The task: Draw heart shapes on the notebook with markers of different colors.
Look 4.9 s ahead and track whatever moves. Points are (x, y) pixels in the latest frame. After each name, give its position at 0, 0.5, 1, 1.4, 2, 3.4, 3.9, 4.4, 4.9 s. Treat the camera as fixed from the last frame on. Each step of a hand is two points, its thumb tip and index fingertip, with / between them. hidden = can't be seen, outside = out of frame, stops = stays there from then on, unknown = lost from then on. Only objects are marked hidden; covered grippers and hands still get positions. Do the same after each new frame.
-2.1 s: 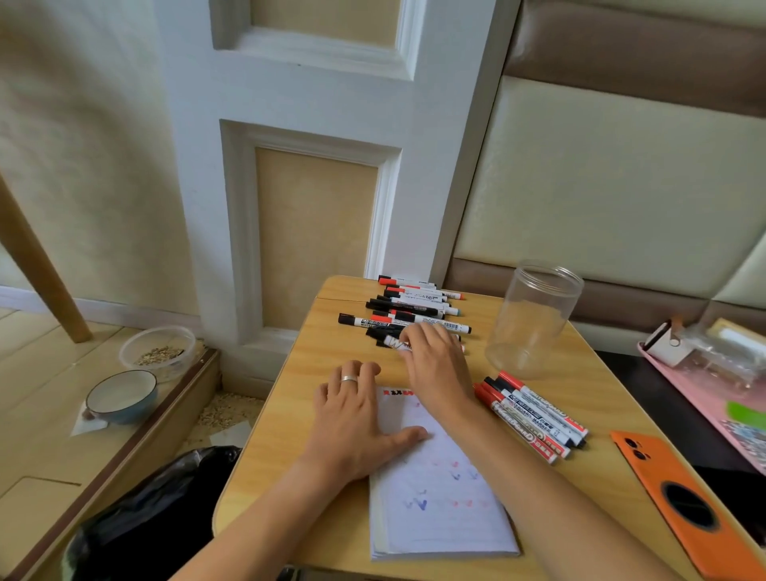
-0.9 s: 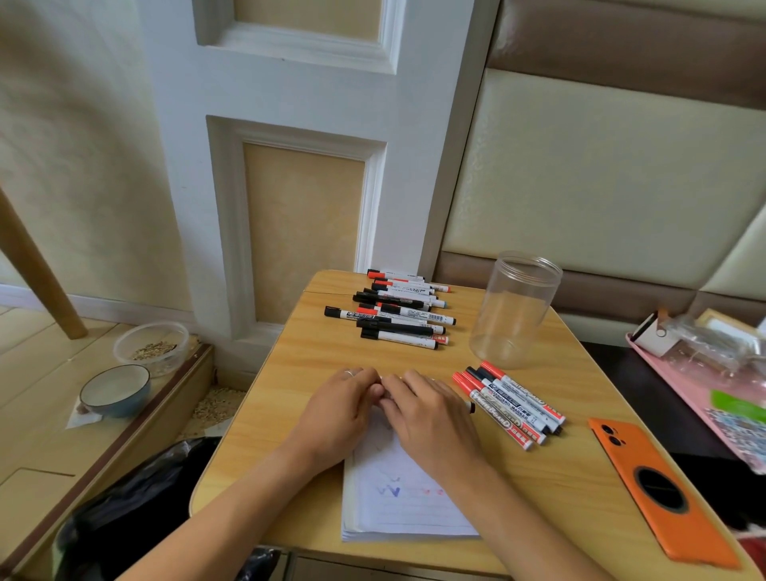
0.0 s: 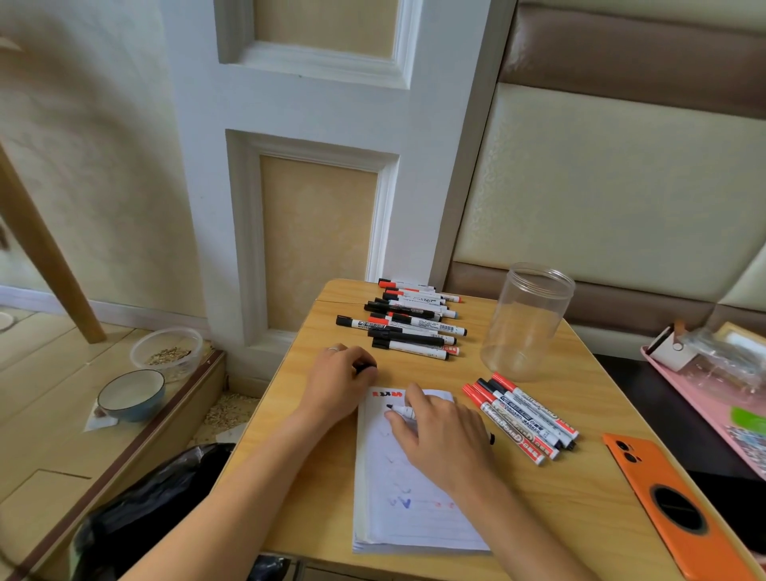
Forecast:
white whiteboard marker with black end: (409, 414) (412, 412) (432, 370) (437, 338) (449, 361) (453, 371) stops
black marker cap: (361, 365) (373, 376) stops
left hand: (374, 364)/(375, 359) (363, 376)/(364, 362) (404, 446)/(432, 432) (424, 486)/(447, 435) (419, 490)/(446, 436) stops
right hand: (390, 409)/(412, 409) (397, 402)/(412, 403) (443, 379)/(436, 374) (428, 353)/(423, 337) (410, 363)/(418, 370) (416, 377)/(429, 374) stops

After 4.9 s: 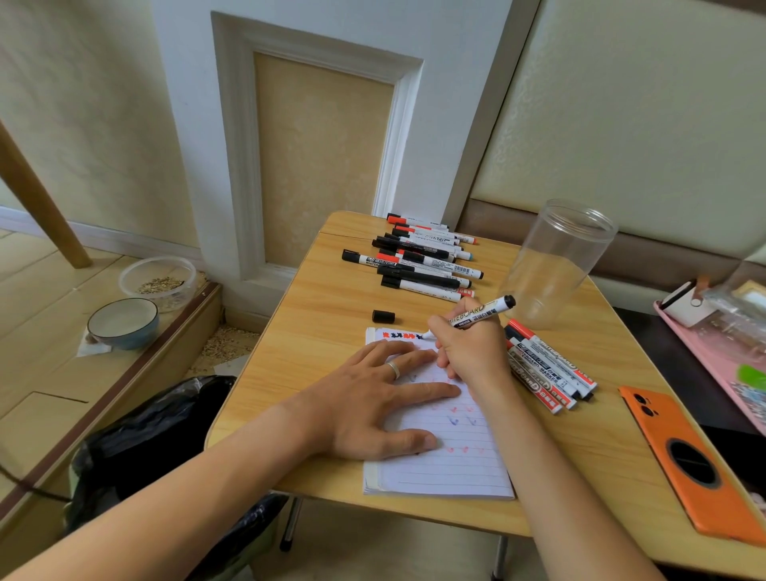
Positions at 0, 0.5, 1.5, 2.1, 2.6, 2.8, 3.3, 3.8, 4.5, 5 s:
white whiteboard marker with black end: (474, 315) (471, 317) (473, 317) (461, 319) (440, 309) (423, 311) (413, 316) (412, 317) (270, 322) (164, 465)
black marker cap: (383, 316) (383, 316) (387, 302) (397, 313) (383, 310) (373, 308) (370, 319) (370, 317) (237, 420) (120, 511)
left hand: (434, 435)/(460, 379) (432, 436)/(459, 380) (375, 303)/(391, 293) (396, 314)/(404, 306) (401, 310)/(402, 304) (393, 309)/(392, 304) (408, 319)/(404, 316) (407, 317)/(405, 311) (247, 336)/(250, 327) (167, 417)/(152, 427)
right hand: (433, 320)/(448, 321) (430, 321)/(443, 322) (431, 304)/(442, 316) (418, 309)/(431, 313) (442, 291)/(439, 303) (440, 299)/(442, 309) (427, 304)/(437, 322) (426, 303)/(439, 319) (387, 334)/(401, 340) (390, 335)/(400, 340)

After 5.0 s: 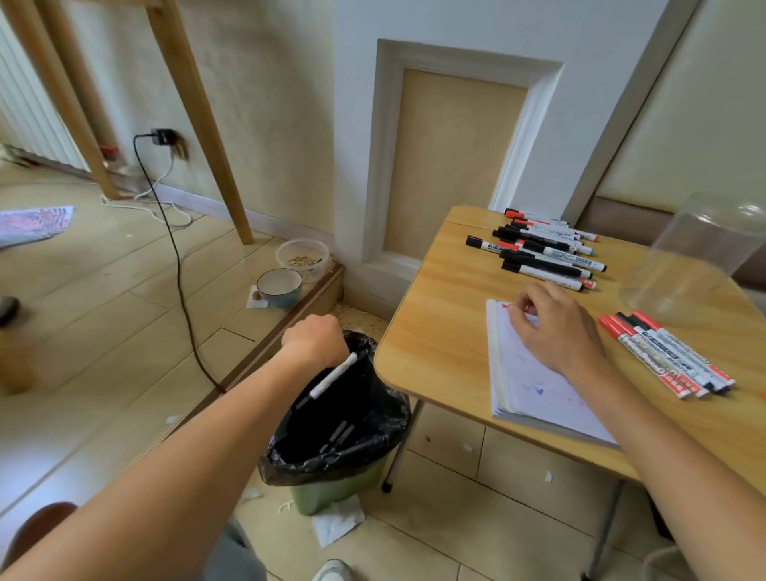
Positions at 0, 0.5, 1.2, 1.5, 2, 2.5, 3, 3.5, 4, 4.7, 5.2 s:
all-black marker: (541, 264) (541, 264) (541, 264) (525, 258) (529, 263) (528, 264) (539, 302) (537, 304) (528, 306) (541, 312) (561, 296)
rounded black marker cap: (510, 255) (510, 255) (510, 255) (510, 254) (512, 265) (513, 266) (521, 297) (507, 295) (504, 299) (498, 286) (500, 282)
left hand: (334, 345)/(326, 348) (509, 323)/(498, 288) (551, 359)/(518, 276) (551, 359)/(518, 275) (551, 360)/(521, 275) (550, 360)/(518, 275) (553, 362)/(519, 279) (522, 295)/(521, 306) (514, 295)/(518, 310) (499, 283)/(504, 275) (524, 317)/(521, 294)
right hand: (513, 306)/(522, 311) (527, 300)/(526, 304) (549, 273)/(545, 271) (540, 273)/(541, 268) (537, 277)/(544, 273) (538, 273)/(534, 261) (540, 313)/(541, 312) (528, 312)/(533, 313) (527, 315)/(526, 306) (529, 316)/(538, 321) (558, 303)/(558, 304)

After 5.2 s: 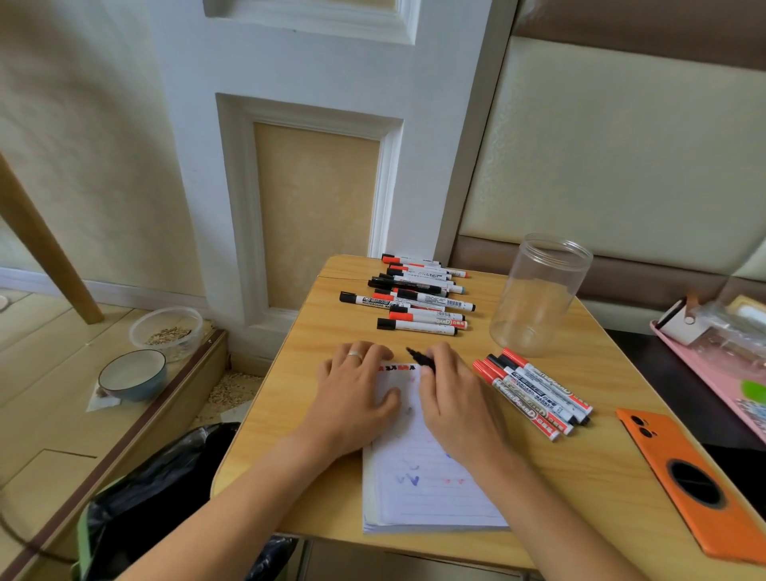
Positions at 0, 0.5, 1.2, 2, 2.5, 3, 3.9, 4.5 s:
all-black marker: (424, 361) (442, 345) (470, 342) (462, 351) (460, 351) (458, 350) (456, 349) (452, 356)
left hand: (397, 385)/(393, 355) (398, 381)/(403, 349) (429, 404)/(411, 362) (422, 407)/(411, 356) (424, 408)/(412, 360) (423, 408)/(411, 359) (424, 407)/(410, 357) (365, 343)/(376, 329)
right hand: (426, 364)/(428, 363) (454, 339)/(435, 313) (431, 341)/(438, 351) (424, 353)/(437, 362) (424, 352)/(437, 360) (422, 350)/(433, 358) (418, 350)/(428, 357) (414, 353)/(424, 362)

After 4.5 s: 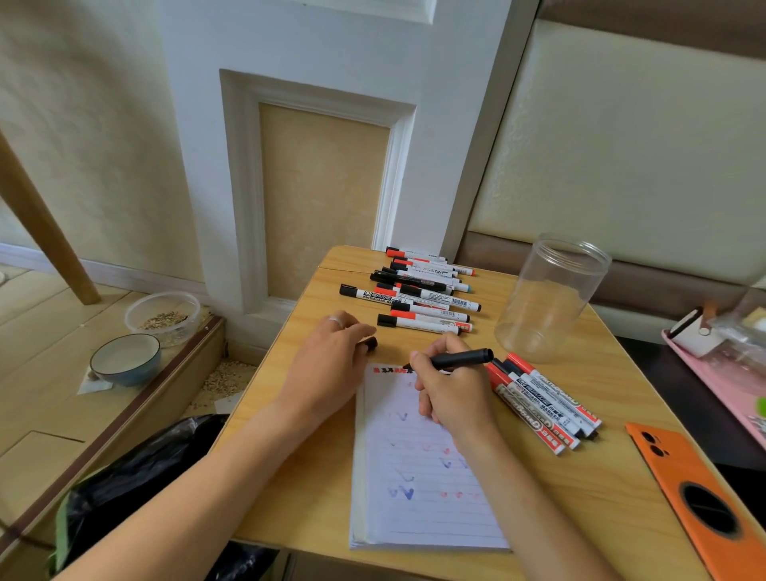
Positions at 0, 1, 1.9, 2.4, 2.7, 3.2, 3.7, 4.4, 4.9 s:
all-black marker: (455, 359) (430, 358) (393, 359) (388, 368) (313, 350) hidden hidden hidden hidden
rounded black marker cap: (369, 344) (376, 355) (352, 362) (350, 373) (273, 370) hidden hidden hidden hidden
white marker with black end: (419, 325) (419, 325) (419, 325) (419, 325) (419, 325) (419, 325) (419, 325) (409, 322) (403, 331)
left hand: (364, 341)/(376, 326) (397, 360)/(401, 348) (383, 359)/(387, 354) (377, 368)/(377, 356) (299, 357)/(300, 345) (157, 473)/(144, 472) (352, 390)/(342, 345) (413, 423)/(377, 343) (414, 423)/(377, 345)
right hand: (415, 354)/(425, 364) (418, 347)/(417, 354) (396, 358)/(406, 361) (382, 366)/(396, 361) (374, 382)/(381, 369) (379, 380)/(385, 373) (408, 368)/(408, 367) (416, 326)/(411, 320) (403, 327)/(398, 315)

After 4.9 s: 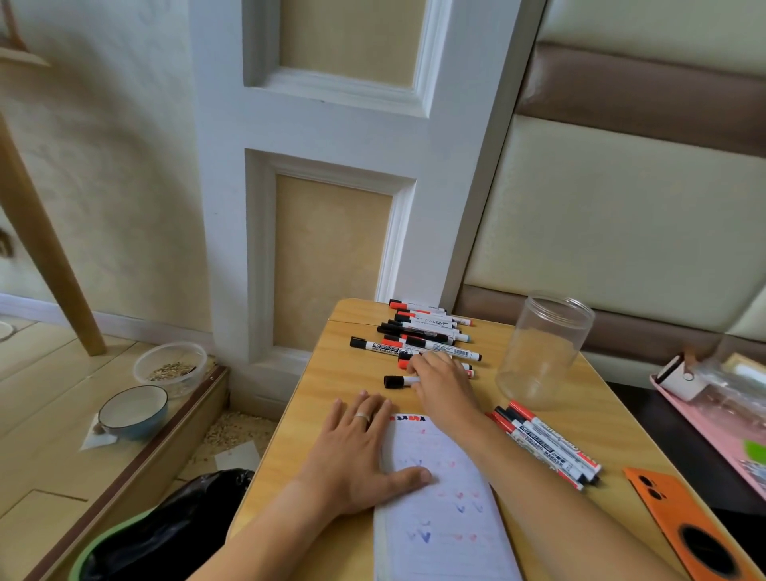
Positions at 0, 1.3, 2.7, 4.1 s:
white marker with black end: (412, 381) hidden (424, 437) (473, 398)
short black marker cap: (394, 382) (399, 427) (398, 403) (398, 403)
left hand: (429, 471)/(389, 396) (403, 421)/(410, 426) (394, 409)/(387, 376) (438, 480)/(429, 423)
right hand: (411, 377)/(406, 365) (416, 437)/(417, 433) (417, 438)/(428, 438) (436, 391)/(440, 397)

